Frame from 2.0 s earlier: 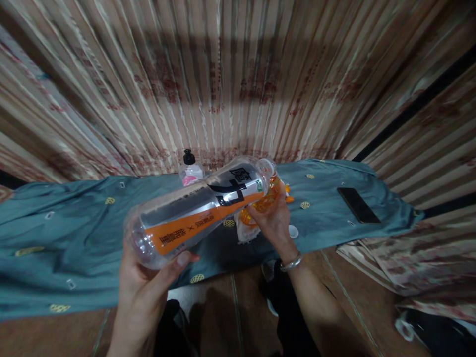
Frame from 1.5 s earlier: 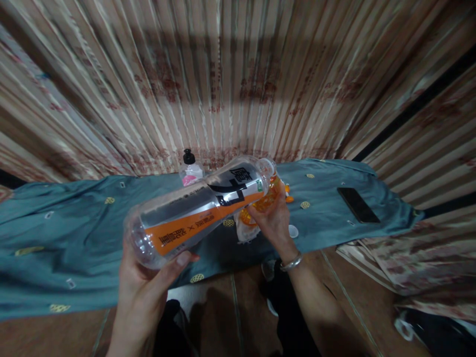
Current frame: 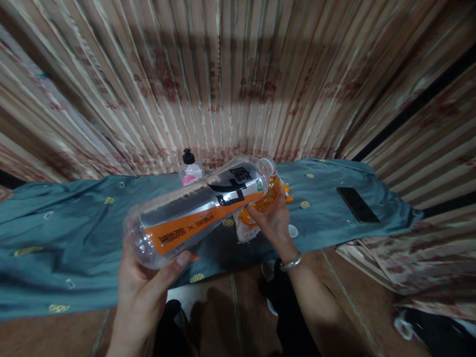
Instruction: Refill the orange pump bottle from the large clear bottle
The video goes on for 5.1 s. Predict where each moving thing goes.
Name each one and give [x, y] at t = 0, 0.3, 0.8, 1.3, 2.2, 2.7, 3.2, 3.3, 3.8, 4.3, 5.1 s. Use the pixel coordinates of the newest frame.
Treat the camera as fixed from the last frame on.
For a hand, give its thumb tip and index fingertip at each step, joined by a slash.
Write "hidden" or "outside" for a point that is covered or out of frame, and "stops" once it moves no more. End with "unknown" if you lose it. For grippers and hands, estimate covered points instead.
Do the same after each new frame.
left hand: [184, 249]/[163, 216] [189, 246]/[160, 210] [191, 244]/[164, 211] [183, 250]/[162, 217] [185, 249]/[163, 214] [186, 249]/[163, 217] [187, 249]/[162, 213] [187, 250]/[162, 214] [190, 249]/[162, 211] [188, 248]/[161, 212] [187, 249]/[157, 207]

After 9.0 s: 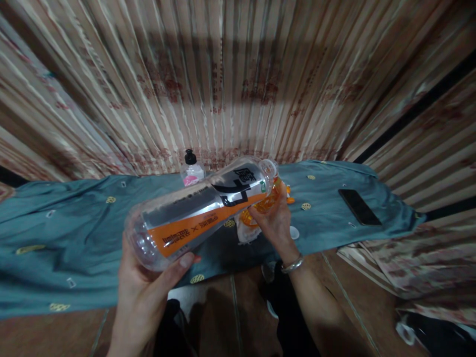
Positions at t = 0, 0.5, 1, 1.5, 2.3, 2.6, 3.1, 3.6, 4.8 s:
left hand: [196, 250]/[161, 210] [192, 249]/[162, 212] [187, 250]/[151, 205] [189, 250]/[160, 211] [192, 249]/[158, 205] [196, 247]/[159, 205] [190, 251]/[157, 208] [193, 249]/[155, 205] [188, 252]/[161, 212]

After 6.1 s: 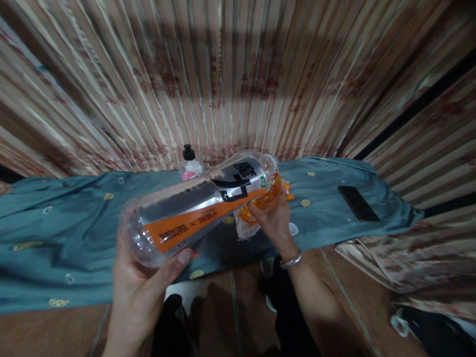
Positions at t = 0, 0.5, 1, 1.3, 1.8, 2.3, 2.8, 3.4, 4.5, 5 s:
left hand: [188, 246]/[150, 201] [188, 247]/[158, 210] [188, 247]/[157, 207] [187, 247]/[151, 203] [186, 248]/[157, 211] [185, 247]/[157, 207] [187, 247]/[160, 211] [196, 240]/[165, 213] [192, 239]/[168, 215] [199, 237]/[169, 219]
right hand: [246, 200]/[277, 176] [246, 200]/[277, 176] [246, 200]/[276, 176] [246, 200]/[278, 176] [245, 200]/[278, 175] [240, 202]/[278, 176] [239, 205]/[278, 175] [244, 207]/[280, 176] [245, 203]/[276, 174] [265, 199]/[277, 174]

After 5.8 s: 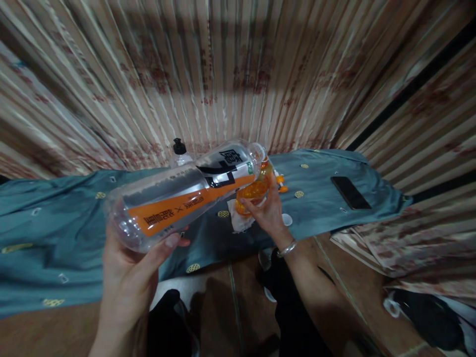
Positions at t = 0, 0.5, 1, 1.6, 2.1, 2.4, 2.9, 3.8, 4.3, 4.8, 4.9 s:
left hand: [186, 228]/[156, 208] [182, 228]/[155, 206] [184, 230]/[153, 205] [185, 230]/[152, 208] [185, 233]/[155, 206] [185, 233]/[144, 194] [182, 234]/[147, 197] [181, 233]/[144, 194] [179, 234]/[141, 193] stops

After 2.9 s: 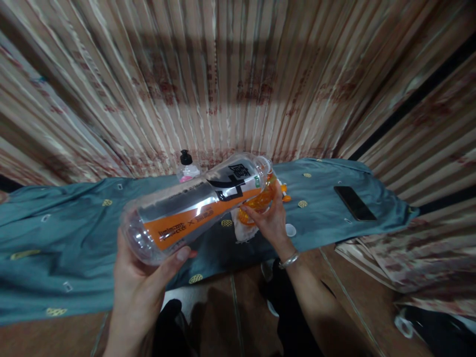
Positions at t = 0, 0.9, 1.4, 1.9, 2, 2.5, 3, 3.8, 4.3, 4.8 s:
left hand: [189, 245]/[155, 206] [187, 243]/[153, 203] [186, 244]/[150, 202] [186, 244]/[147, 200] [186, 245]/[148, 200] [185, 246]/[145, 201] [189, 244]/[150, 201] [191, 245]/[153, 204] [189, 244]/[160, 215] [189, 245]/[154, 206]

